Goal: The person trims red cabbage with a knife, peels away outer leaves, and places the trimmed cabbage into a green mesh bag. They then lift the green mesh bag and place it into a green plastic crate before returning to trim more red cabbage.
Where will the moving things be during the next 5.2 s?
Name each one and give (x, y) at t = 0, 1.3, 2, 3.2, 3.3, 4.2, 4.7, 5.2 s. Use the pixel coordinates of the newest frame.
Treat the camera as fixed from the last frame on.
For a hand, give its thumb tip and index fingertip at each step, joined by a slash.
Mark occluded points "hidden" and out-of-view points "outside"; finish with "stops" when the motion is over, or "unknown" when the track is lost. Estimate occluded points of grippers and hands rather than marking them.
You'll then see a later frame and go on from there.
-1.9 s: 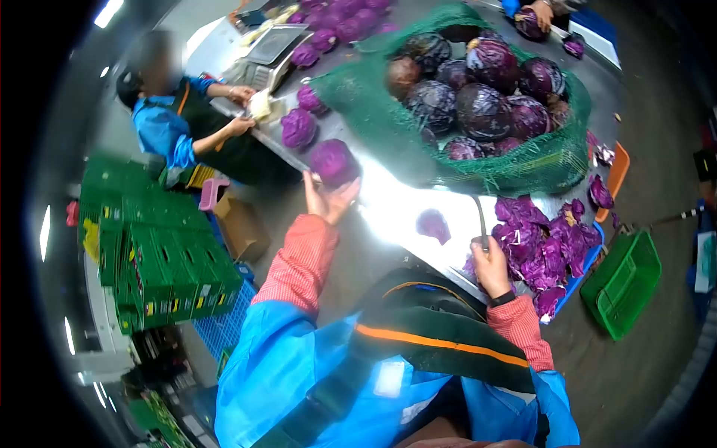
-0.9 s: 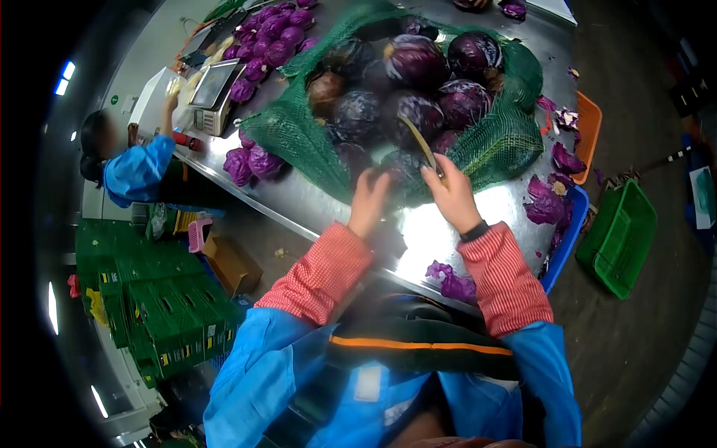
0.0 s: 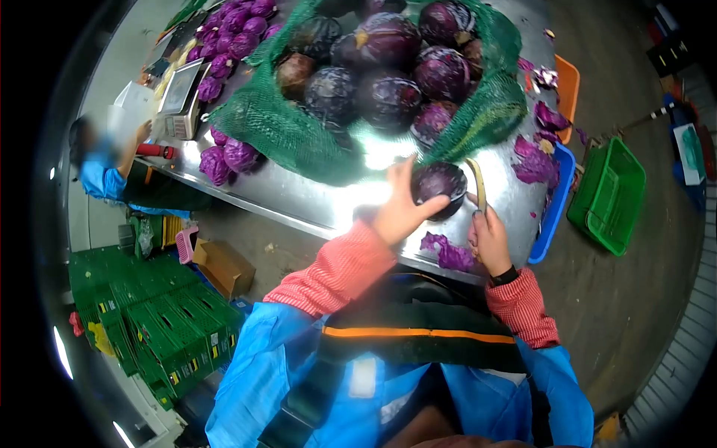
curved knife: (479, 190) (470, 245) (473, 247) (477, 248) (476, 249) hidden hidden (478, 248)
small dark red cabbage: (439, 188) (441, 198) (431, 204) (434, 199) stops
left hand: (443, 205)/(414, 153) (452, 232)/(420, 181) (436, 235)/(411, 180) (435, 230)/(416, 175) (434, 228)/(415, 174) (428, 230)/(416, 173) (441, 223)/(426, 173) (437, 227)/(422, 175)
right hand: (471, 213)/(471, 196) (475, 262)/(479, 257) (476, 260)/(479, 257) (480, 262)/(483, 255) (476, 261)/(479, 253) (478, 259)/(483, 256) (482, 257)/(487, 250) (479, 260)/(486, 251)

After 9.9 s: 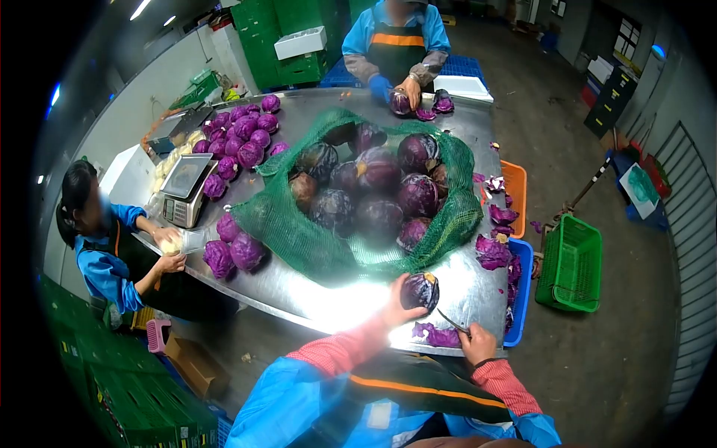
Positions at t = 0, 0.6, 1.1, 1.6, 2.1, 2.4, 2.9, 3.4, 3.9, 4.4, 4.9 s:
curved knife: (451, 323) (450, 322) (458, 329) (470, 297) (461, 292) (456, 288) (448, 283) (460, 280) (477, 298) (479, 301) (478, 283)
small dark red cabbage: (419, 292) (418, 292) (423, 291) (444, 286) (449, 284) (448, 282) (428, 293) (451, 301) (461, 292) (464, 292) (464, 297)
left hand: (426, 313)/(406, 272) (425, 311)/(406, 272) (434, 306)/(416, 273) (453, 301)/(428, 268) (461, 296)/(434, 267) (457, 293)/(436, 264) (437, 311)/(417, 280) (458, 320)/(434, 280) (470, 301)/(454, 275) (475, 299)/(461, 272) (469, 310)/(460, 275)
right hand: (461, 333)/(471, 335) (461, 331)/(470, 334) (461, 333)/(470, 336) (470, 301)/(472, 300) (467, 298)/(470, 295) (469, 295)/(470, 294) (449, 297)/(447, 299) (460, 301)/(457, 282) (483, 307)/(487, 307) (486, 305)/(489, 307) (477, 284)/(484, 282)

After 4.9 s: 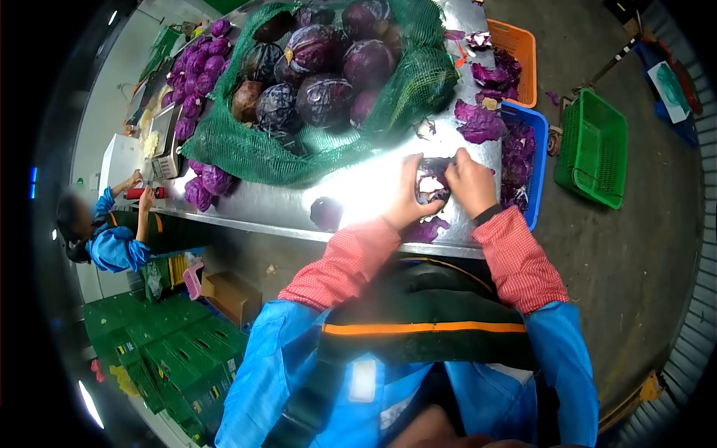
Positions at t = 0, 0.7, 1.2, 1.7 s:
curved knife: (451, 164) (452, 161) (460, 183) (462, 137)
small dark red cabbage: (431, 183) (415, 185) (432, 177) (430, 173)
left hand: (439, 199)/(421, 154) (429, 202)/(399, 168) (447, 189)/(420, 151) (444, 183)/(431, 148)
right hand: (450, 165)/(460, 162) (447, 188)/(454, 179) (465, 191)/(467, 186) (469, 161)/(476, 154)

